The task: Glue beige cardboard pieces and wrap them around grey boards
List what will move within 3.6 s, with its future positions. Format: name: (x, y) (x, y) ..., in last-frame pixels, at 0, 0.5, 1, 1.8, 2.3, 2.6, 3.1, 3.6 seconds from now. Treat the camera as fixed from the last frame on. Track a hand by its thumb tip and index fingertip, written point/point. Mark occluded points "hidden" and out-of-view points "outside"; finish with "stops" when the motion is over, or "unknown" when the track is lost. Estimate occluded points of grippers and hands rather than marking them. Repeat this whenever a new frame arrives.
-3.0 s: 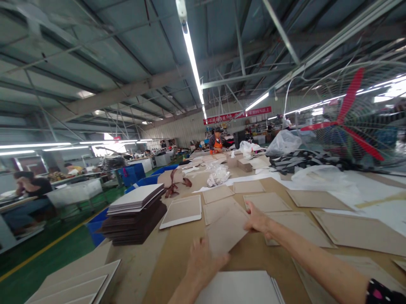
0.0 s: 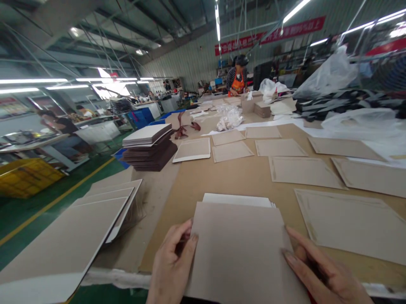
beige cardboard piece: (242, 252) (240, 232) (239, 231) (236, 231) (238, 231) (239, 231) (242, 229) (241, 224)
grey board: (236, 199) (236, 199) (236, 199) (236, 199) (236, 199) (236, 199) (236, 199) (243, 239)
left hand: (193, 234)/(192, 223) (205, 210)/(206, 206) (205, 208)/(204, 206) (206, 208)/(202, 206) (205, 209)/(204, 206) (205, 209)/(203, 207) (223, 239)/(219, 214) (223, 243)/(217, 215)
right hand: (289, 259)/(283, 229) (277, 231)/(275, 215) (274, 234)/(272, 216) (272, 226)/(265, 213) (272, 230)/(268, 217) (273, 235)/(270, 219) (283, 232)/(263, 217) (266, 201)/(263, 198)

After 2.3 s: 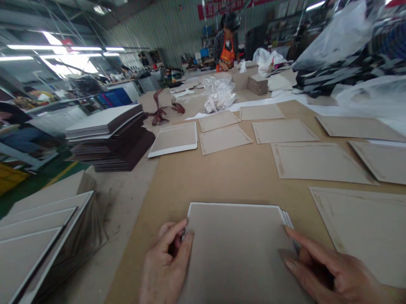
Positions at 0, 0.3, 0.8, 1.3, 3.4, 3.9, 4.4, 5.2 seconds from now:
beige cardboard piece: (238, 255) (239, 255) (246, 258) (245, 253) (162, 148) stops
beige cardboard piece: (225, 139) (225, 139) (225, 139) (225, 139) (225, 139) (218, 143) (227, 157) (225, 163)
grey board: (238, 263) (238, 263) (238, 263) (245, 266) (154, 154) stops
left hand: (191, 233)/(189, 224) (190, 232)/(188, 225) (219, 281)/(211, 237) (219, 282)/(208, 238) unknown
right hand: (288, 258)/(278, 233) (288, 261)/(280, 234) (303, 258)/(271, 233) (277, 213)/(270, 205) (202, 125)/(205, 122) (214, 133)/(215, 128) (218, 145)/(218, 140) unknown

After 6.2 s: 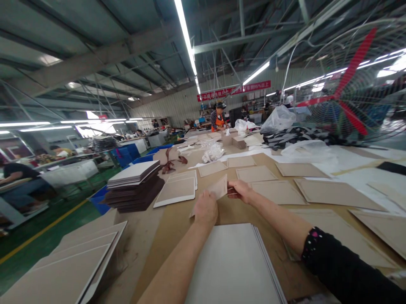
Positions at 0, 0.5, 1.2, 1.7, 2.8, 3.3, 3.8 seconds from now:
beige cardboard piece: (214, 191) (209, 221) (251, 294) (231, 278) (228, 264) stops
left hand: (216, 200)/(216, 196) (197, 234)/(199, 231) (190, 291)/(182, 272) (190, 273)/(183, 260) (195, 246)/(193, 249) (195, 248)/(193, 249) (195, 248)/(189, 252)
right hand: (224, 180)/(224, 184) (248, 201)/(243, 194) (288, 252)/(289, 241) (267, 257)/(262, 247) (254, 242)/(253, 234) stops

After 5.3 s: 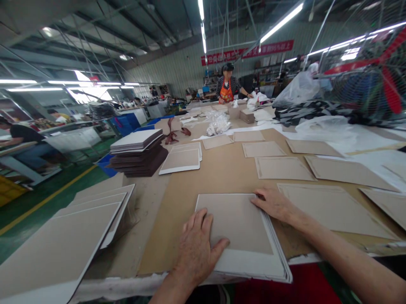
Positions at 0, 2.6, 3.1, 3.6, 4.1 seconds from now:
beige cardboard piece: (232, 220) (175, 165) stops
beige cardboard piece: (218, 141) (216, 155) (220, 167) (219, 165) (203, 157)
grey board: (233, 232) (174, 169) stops
right hand: (252, 198)/(254, 200) (223, 164)/(223, 157) (236, 155)/(238, 154) (231, 155)/(233, 157) (224, 151)/(229, 155)

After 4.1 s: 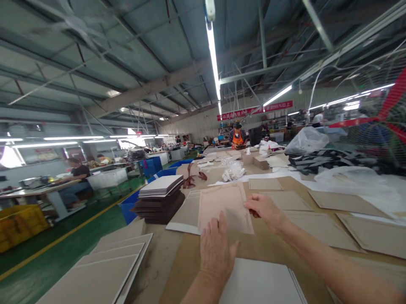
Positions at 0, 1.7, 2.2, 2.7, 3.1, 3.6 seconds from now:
beige cardboard piece: (223, 209) (273, 274) (270, 303) outside outside outside
right hand: (243, 203)/(249, 208) (336, 264)/(324, 250) unknown

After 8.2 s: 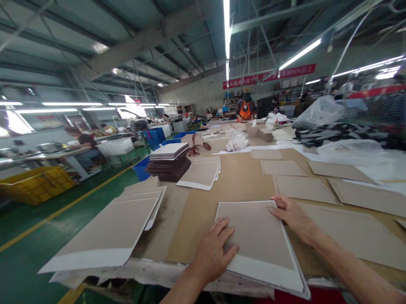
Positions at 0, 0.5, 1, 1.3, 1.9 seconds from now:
beige cardboard piece: (252, 230) (214, 190) (201, 184) (194, 182) (194, 182)
grey board: (254, 240) (214, 194) (200, 188) (193, 185) (193, 185)
left hand: (233, 248)/(234, 230) (192, 225)/(189, 218) (199, 229)/(194, 220) (208, 227)/(207, 219) (213, 232)/(215, 224)
right hand: (270, 206)/(269, 203) (229, 171)/(231, 169) unknown

